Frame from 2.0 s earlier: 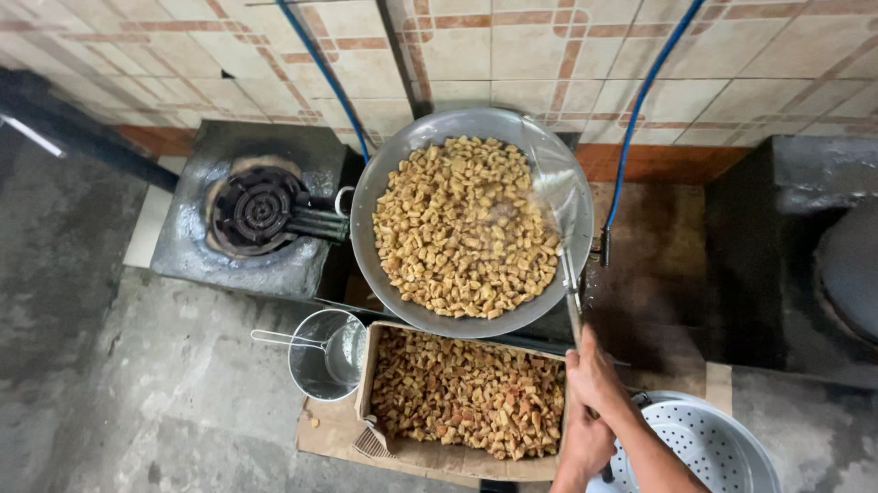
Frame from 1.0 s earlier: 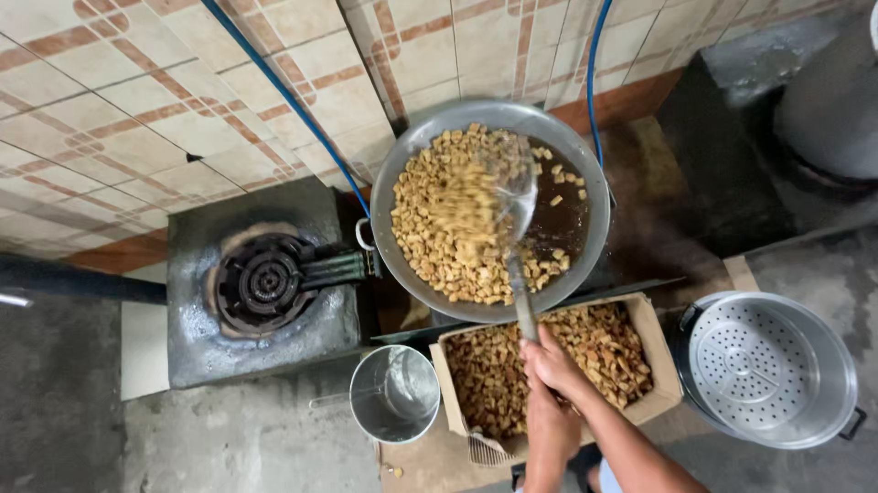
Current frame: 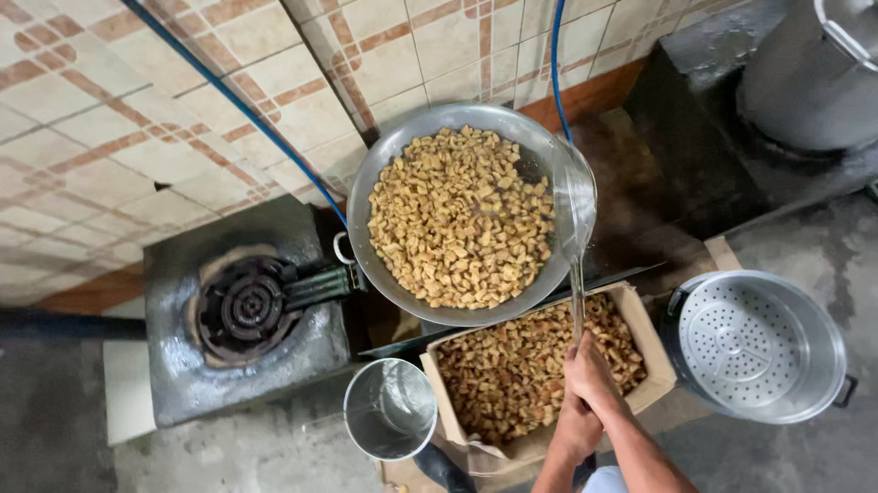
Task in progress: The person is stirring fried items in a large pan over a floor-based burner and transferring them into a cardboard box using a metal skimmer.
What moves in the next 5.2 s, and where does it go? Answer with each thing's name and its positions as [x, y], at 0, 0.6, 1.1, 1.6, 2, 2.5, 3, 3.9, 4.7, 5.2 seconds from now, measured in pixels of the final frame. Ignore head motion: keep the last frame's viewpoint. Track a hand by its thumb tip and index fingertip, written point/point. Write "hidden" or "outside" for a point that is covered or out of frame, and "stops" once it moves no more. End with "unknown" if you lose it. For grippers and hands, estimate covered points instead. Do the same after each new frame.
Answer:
long-handled metal wire skimmer: [576, 263] [481, 275] [486, 279] [541, 284] [482, 301] [401, 276] [455, 309] [396, 301] [402, 276] [451, 312]
left hand: [612, 403]/[578, 362] [462, 424]/[444, 372] [484, 401]/[456, 362] [518, 425]/[510, 380] [404, 406]/[419, 374] [312, 392]/[323, 345] [386, 417]/[389, 372] [287, 358]/[312, 326] [320, 373]/[327, 330] [363, 458]/[387, 405]
right hand: [571, 347]/[587, 331] [460, 355]/[478, 338] [467, 346]/[477, 346] [507, 366]/[531, 357] [430, 356]/[452, 352] [349, 340]/[356, 340] [410, 355]/[420, 358] [337, 326]/[341, 329] [348, 324]/[348, 325] [404, 383]/[419, 383]

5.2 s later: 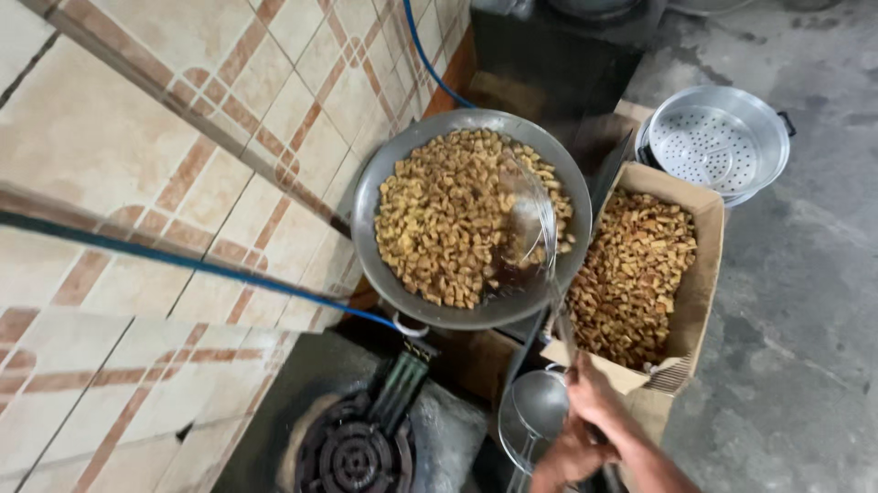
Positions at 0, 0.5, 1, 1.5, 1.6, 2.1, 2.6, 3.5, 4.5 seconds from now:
long-handled metal wire skimmer: [551, 281] [564, 273] [573, 288] [591, 227] [587, 214] [564, 186] [516, 186] [509, 208] [561, 196]
left hand: [618, 454]/[582, 398] [617, 408]/[598, 368] [621, 394]/[596, 347] [673, 310]/[638, 276] [675, 296]/[639, 264] [674, 257]/[635, 230] [617, 268]/[584, 243] [590, 258]/[554, 242] [624, 237]/[575, 228]
right hand: [570, 371]/[578, 362] [597, 352]/[596, 352] [624, 346]/[625, 318] [637, 257]/[631, 242] [645, 243]/[635, 231] [617, 200]/[607, 191] [564, 196]/[556, 188] [571, 196]/[547, 193] [623, 175]/[595, 170]

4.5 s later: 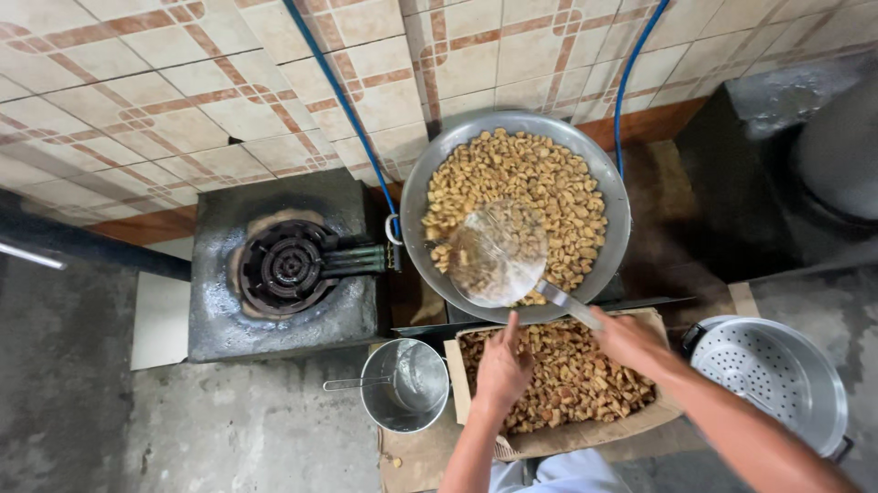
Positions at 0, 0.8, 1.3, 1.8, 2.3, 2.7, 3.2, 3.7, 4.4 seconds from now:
long-handled metal wire skimmer: [545, 289] [578, 301] [602, 308] [583, 278] [556, 237] [528, 248] [511, 272] [536, 304] [578, 296]
left hand: [526, 357]/[509, 315] [570, 368]/[549, 319] [581, 382]/[564, 332] [550, 360]/[540, 308] [523, 327]/[520, 279] [488, 329]/[484, 286] [483, 339]/[475, 292] [496, 362]/[486, 311] [563, 374]/[547, 322]
right hand: [594, 327]/[587, 302] [643, 358]/[635, 334] [648, 372]/[648, 351] [610, 343]/[617, 324] [575, 293]/[582, 280] [547, 300]/[555, 286] [539, 324]/[543, 308] [577, 353]/[576, 333] [620, 331]/[617, 309]

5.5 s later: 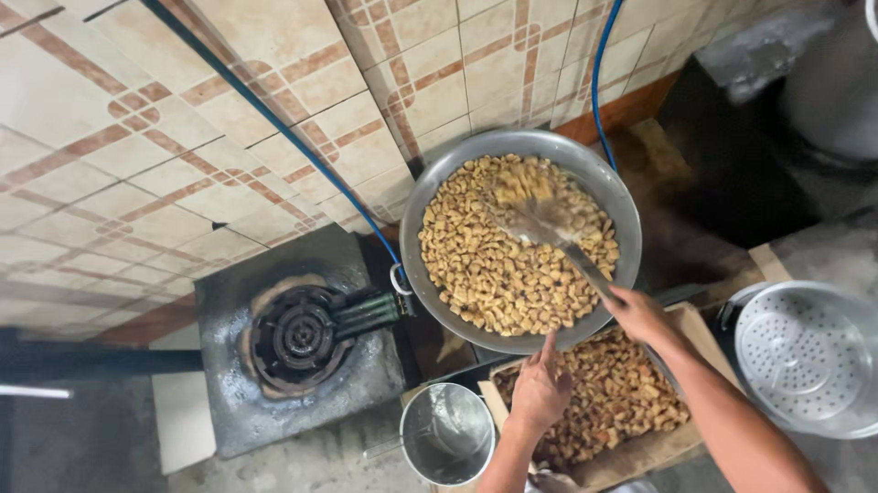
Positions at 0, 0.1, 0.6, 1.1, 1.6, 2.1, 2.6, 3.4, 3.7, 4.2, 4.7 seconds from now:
long-handled metal wire skimmer: [571, 249] [554, 252] [515, 262] [527, 287] [572, 314] [573, 304] [628, 233] [571, 288] [556, 292] [603, 257] [627, 218]
left hand: [566, 378]/[546, 329] [559, 379]/[537, 326] [521, 355]/[503, 309] [551, 377]/[531, 329] [607, 394]/[581, 347] [641, 406]/[609, 369] [610, 371]/[582, 331] [552, 377]/[526, 334] [547, 384]/[520, 343] [602, 365]/[566, 330] [635, 331]/[593, 302]
right hand: [604, 301]/[608, 289] [580, 291]/[584, 278] [544, 302]/[547, 289] [564, 324]/[563, 308] [633, 341]/[624, 328] [637, 367]/[630, 342] [671, 301]/[681, 293] [604, 356]/[606, 357] [602, 359]/[603, 364] [648, 305]/[645, 292] [648, 249]/[646, 235]

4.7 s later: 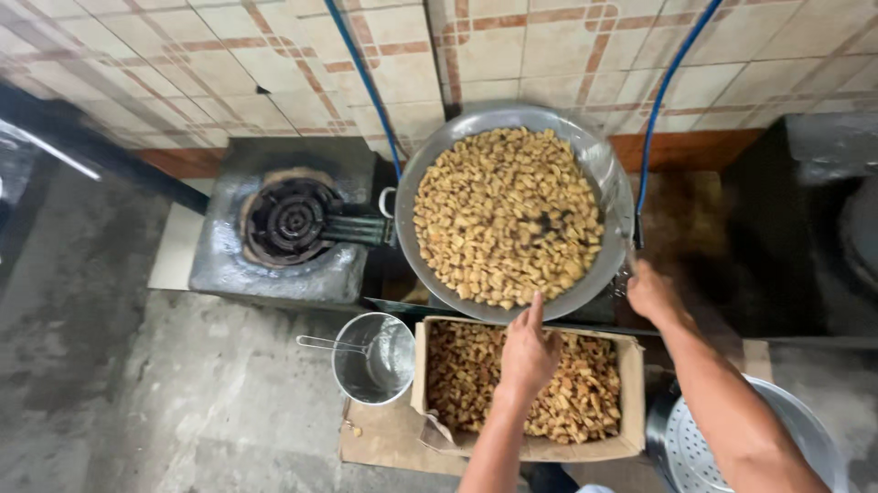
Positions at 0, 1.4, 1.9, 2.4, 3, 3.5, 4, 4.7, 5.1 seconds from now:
long-handled metal wire skimmer: [626, 240] [618, 193] [600, 183] [612, 218] [587, 207] [587, 99] [607, 154] [571, 177] [543, 97]
left hand: [556, 333]/[533, 291] [629, 301]/[608, 290] [641, 315]/[615, 299] [629, 322]/[604, 305] [641, 297]/[603, 280] [653, 251]/[614, 238] [655, 253]/[617, 239] [647, 271]/[609, 258] [646, 259]/[605, 249]
right hand: [628, 278]/[635, 264] [672, 240]/[668, 217] [639, 216]/[632, 206] [687, 263]/[675, 240] [647, 229]/[639, 218] [648, 107]/[633, 99] [692, 155]/[671, 144] [631, 183]/[623, 180] [612, 68]/[620, 71]

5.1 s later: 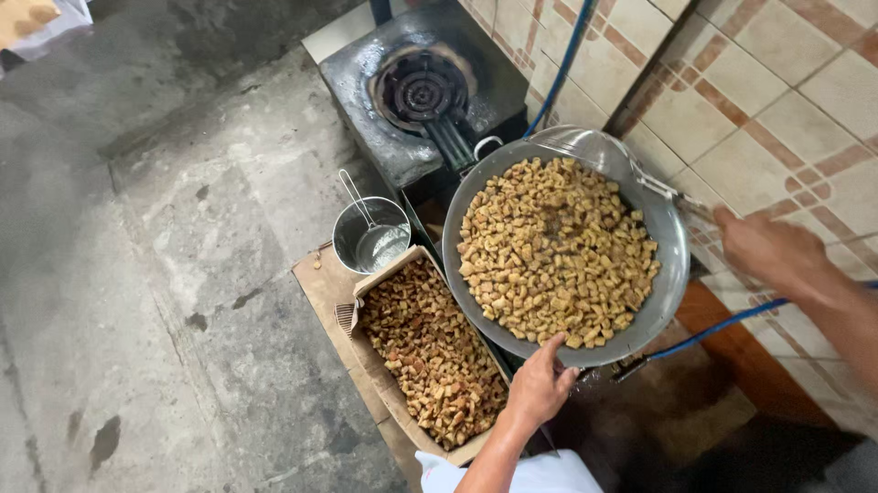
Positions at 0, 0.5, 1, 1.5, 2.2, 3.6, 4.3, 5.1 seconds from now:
long-handled metal wire skimmer: [656, 186] [621, 233] [646, 318] [626, 278] [585, 312] [590, 361] [507, 293] [499, 319]
left hand: [574, 372]/[559, 334] [563, 371]/[550, 333] [579, 382]/[572, 344] [627, 413]/[608, 358] [532, 414]/[524, 371] [518, 467]/[528, 427] [398, 360]/[418, 321] [395, 388]/[413, 355]
right hand: [729, 221]/[737, 232] [681, 266]/[677, 254] [713, 402]/[713, 382] [642, 349]/[648, 336] [533, 372]/[548, 368] [525, 408]/[547, 413] [434, 322]/[437, 326] [431, 346]/[440, 354]

